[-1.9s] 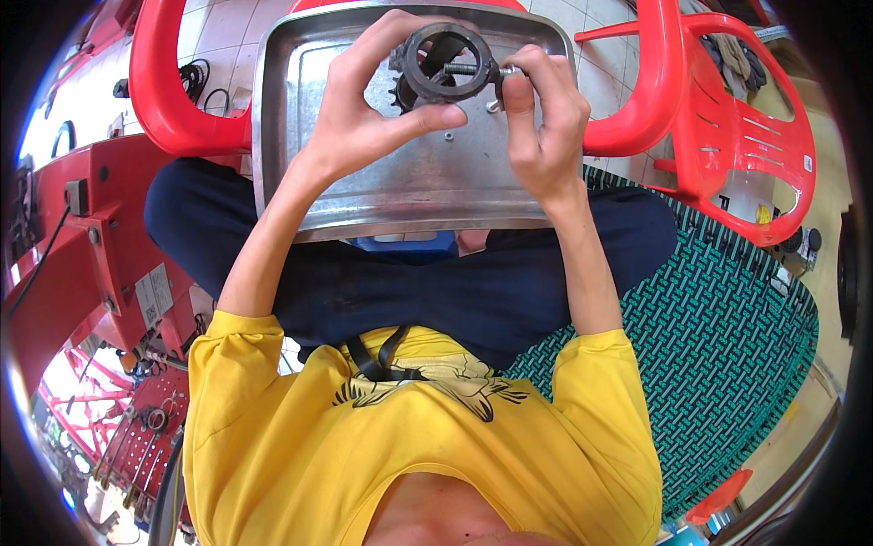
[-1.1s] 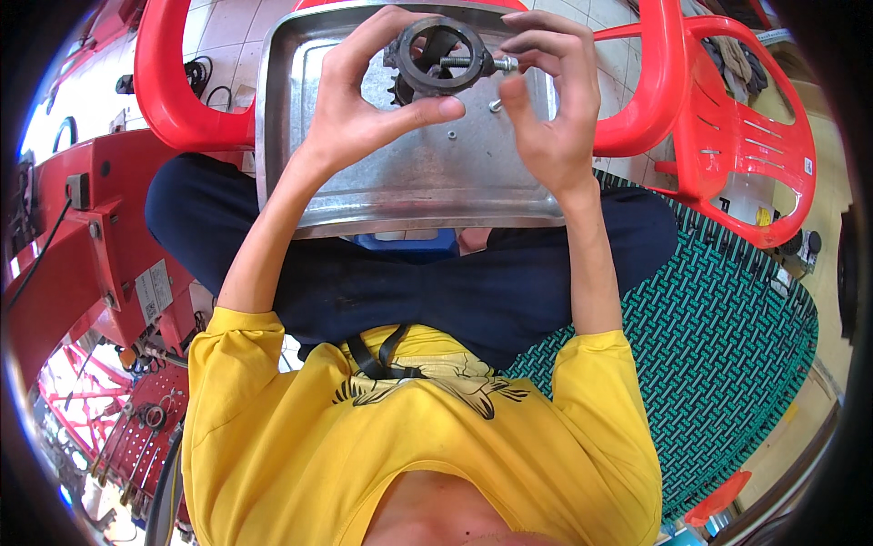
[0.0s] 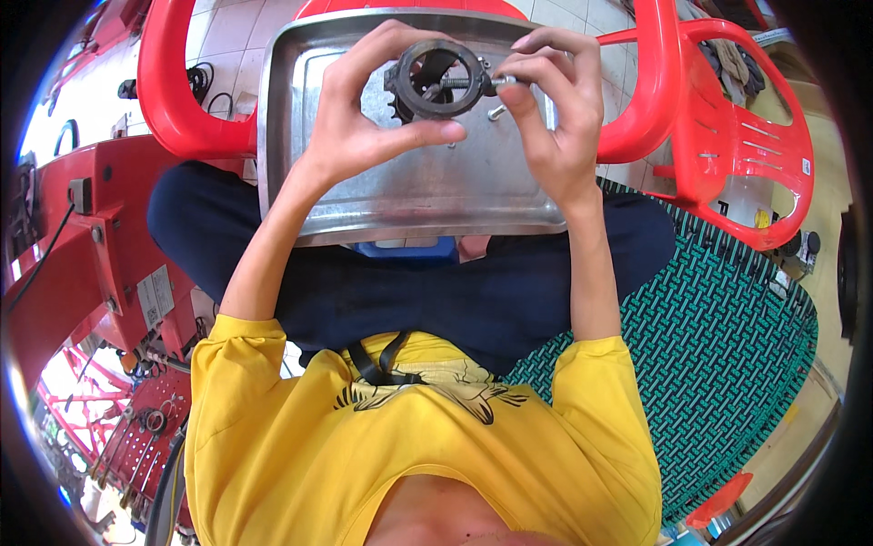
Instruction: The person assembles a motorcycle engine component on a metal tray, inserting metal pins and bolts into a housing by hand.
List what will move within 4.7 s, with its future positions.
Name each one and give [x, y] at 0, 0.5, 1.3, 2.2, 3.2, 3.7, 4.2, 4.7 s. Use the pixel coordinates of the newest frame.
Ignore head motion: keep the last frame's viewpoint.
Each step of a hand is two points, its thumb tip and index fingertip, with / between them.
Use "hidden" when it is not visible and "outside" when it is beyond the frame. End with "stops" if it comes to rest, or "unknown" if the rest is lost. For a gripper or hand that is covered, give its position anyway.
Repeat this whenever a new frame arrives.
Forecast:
short silver hex bolt: [480, 82] [479, 78] [484, 86] [484, 74] [490, 73] [491, 70] [497, 83] [495, 72]
left hand: [458, 134]/[449, 52] [456, 129]/[446, 47] [459, 131]/[451, 51] [456, 127]/[445, 46] [446, 120]/[440, 41] [441, 116]/[436, 39] [445, 124]/[446, 46] [443, 121]/[440, 41]
right hand: [484, 88]/[497, 74] [480, 90]/[502, 60] [481, 94]/[504, 70] [488, 86]/[513, 65] [505, 76]/[517, 58] [518, 73]/[519, 60] [513, 81]/[525, 66] [521, 76]/[530, 60]

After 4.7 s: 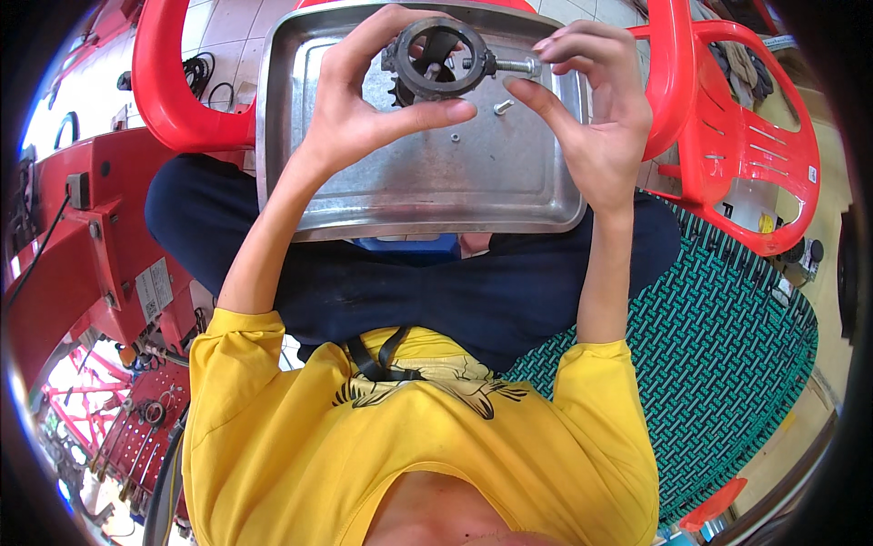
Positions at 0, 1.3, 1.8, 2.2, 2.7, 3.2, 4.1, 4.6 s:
dark metal cage housing with sprocket: [435, 63] [451, 75] [449, 67] [455, 74] [447, 67] [452, 73] [456, 72] [471, 91]
short silver hex bolt: [503, 66] [524, 87] [529, 67] [538, 78] [524, 69] [524, 75] [535, 70] [549, 88]
left hand: [447, 115]/[445, 32] [461, 127]/[469, 46] [457, 118]/[455, 37] [461, 125]/[464, 41] [458, 121]/[458, 38] [460, 122]/[463, 41] [466, 122]/[467, 41] [476, 134]/[478, 52]
right hand: [531, 70]/[541, 54] [525, 64]/[509, 83] [526, 58]/[515, 58] [512, 69]/[519, 68] [522, 63]/[525, 55] [505, 70]/[519, 63] [526, 61]/[538, 22] [528, 67]/[534, 31]

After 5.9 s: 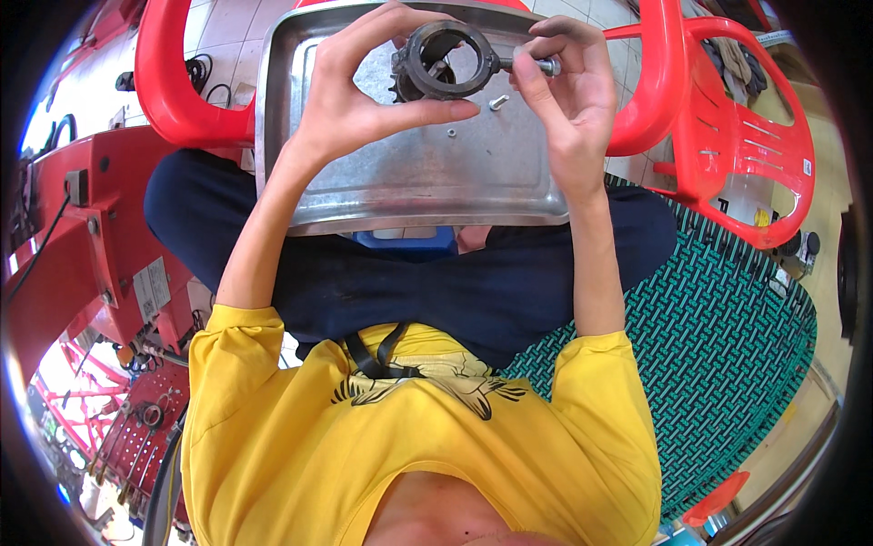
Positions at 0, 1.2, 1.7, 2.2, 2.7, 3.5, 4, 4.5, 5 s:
dark metal cage housing with sprocket: [442, 63] [445, 55] [443, 65] [408, 34] [413, 39] [376, 36] [387, 46] [387, 48] [401, 44]
short silver hex bolt: [531, 66] [532, 65] [544, 36] [526, 61] [514, 78] [501, 62] stops
left hand: [448, 109]/[453, 36] [439, 102]/[430, 26] [441, 107]/[433, 36] [422, 64]/outside [428, 65]/[411, 4] outside outside outside [327, 24]/outside
right hand: [516, 61]/[537, 27] [498, 64]/[510, 58] [534, 42]/[544, 23] [521, 66]/[528, 55] [508, 83]/[516, 70] [415, 107]/[406, 111] [406, 130]/[402, 108] [409, 133]/[419, 93] [413, 127]/[428, 68]

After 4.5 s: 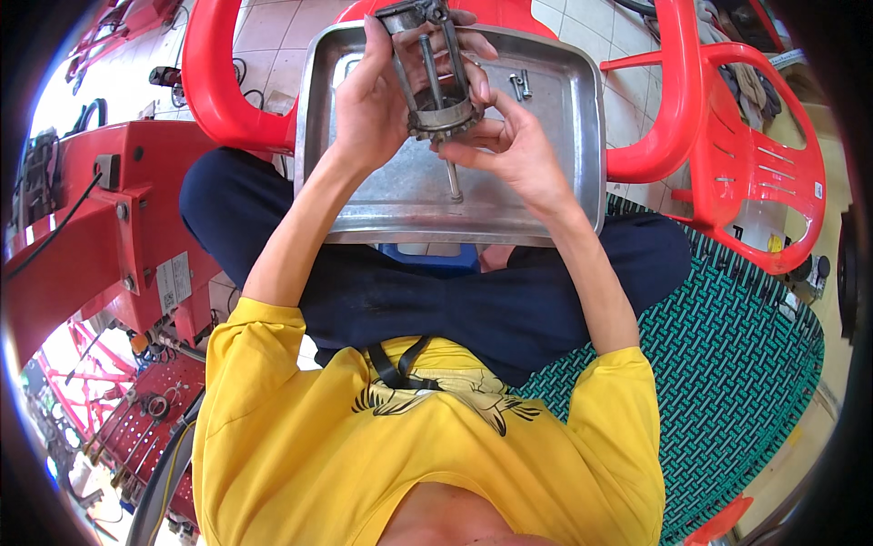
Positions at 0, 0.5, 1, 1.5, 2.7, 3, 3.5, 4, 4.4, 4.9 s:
dark metal cage housing with sprocket: [431, 71] [446, 68] [455, 66] [438, 65] [440, 69] stops
long silver bolt: [442, 120] [462, 109] [495, 101] [490, 94] [495, 98] [492, 97] [476, 96] [490, 103] stops
left hand: [342, 15]/[465, 23] [383, 44]/[468, 23] [436, 68]/[455, 5] [399, 92]/[450, 11] [392, 113]/[444, 22] [382, 105]/[439, 14] [400, 96]/[422, 14] [404, 105]/[432, 15] [397, 103]/[423, 14] [410, 112]/[439, 12]
right hand: [445, 152]/[456, 115] [450, 147]/[465, 92] [488, 121]/[502, 90] [510, 104]/[505, 105] [512, 110]/[499, 108] [501, 119]/[493, 102] [505, 109]/[500, 86] [506, 107]/[493, 106] [509, 102]/[504, 95] [506, 109]/[500, 106]

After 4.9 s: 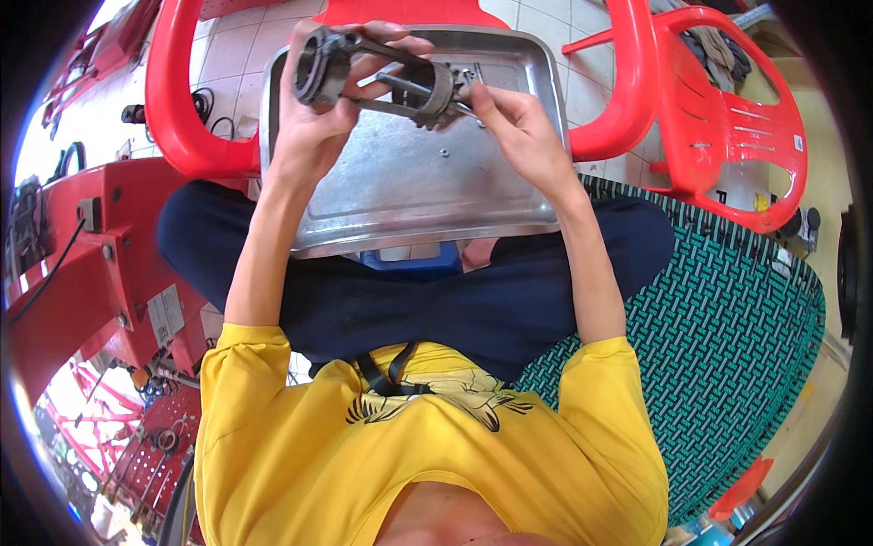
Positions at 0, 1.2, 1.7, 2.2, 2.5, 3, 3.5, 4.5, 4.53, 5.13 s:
long silver bolt: [436, 97] [440, 104] [449, 108] [444, 109] [446, 109] [466, 112] [464, 113] [460, 112] [462, 113] [464, 119]
left hand: [347, 122]/[369, 21] [337, 133]/[375, 27] [327, 136]/[372, 28] [312, 135]/[363, 26] [334, 136]/[377, 34] [337, 139]/[379, 35] [337, 139]/[378, 34] [333, 136]/[364, 23] [342, 135]/[368, 18] [351, 151]/[357, 26]
right hand: [454, 103]/[450, 101] [445, 113]/[440, 105] [446, 112]/[447, 98] [442, 124]/[434, 100] [444, 115]/[442, 97] [453, 94]/[444, 98] [446, 111]/[440, 104] [446, 119]/[438, 107] [447, 117]/[439, 104] [453, 130]/[456, 105]

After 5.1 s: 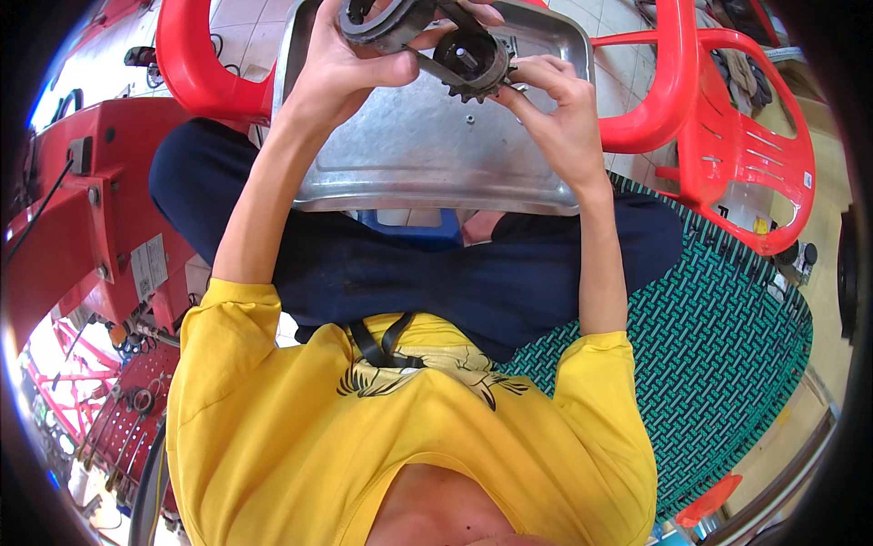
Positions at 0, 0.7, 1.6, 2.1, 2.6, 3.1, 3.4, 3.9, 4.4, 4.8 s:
long silver bolt: [502, 87] [507, 100] [508, 102] [504, 100] [504, 89] [501, 99] [499, 100] [493, 97] [501, 100] [504, 119]
left hand: [401, 90]/outside [412, 94]/outside [415, 89]/outside [389, 92]/outside [383, 88]/outside [348, 68]/outside [357, 78]/outside [366, 81]/outside [400, 104]/outside [394, 91]/outside
right hand: [489, 97]/[496, 72] [479, 103]/[499, 80] [483, 103]/[492, 66] [486, 106]/[495, 75] [480, 99]/[492, 76] [461, 98]/[479, 72] [468, 98]/[484, 72] [469, 102]/[488, 72] [471, 107]/[481, 77] [481, 103]/[488, 69]

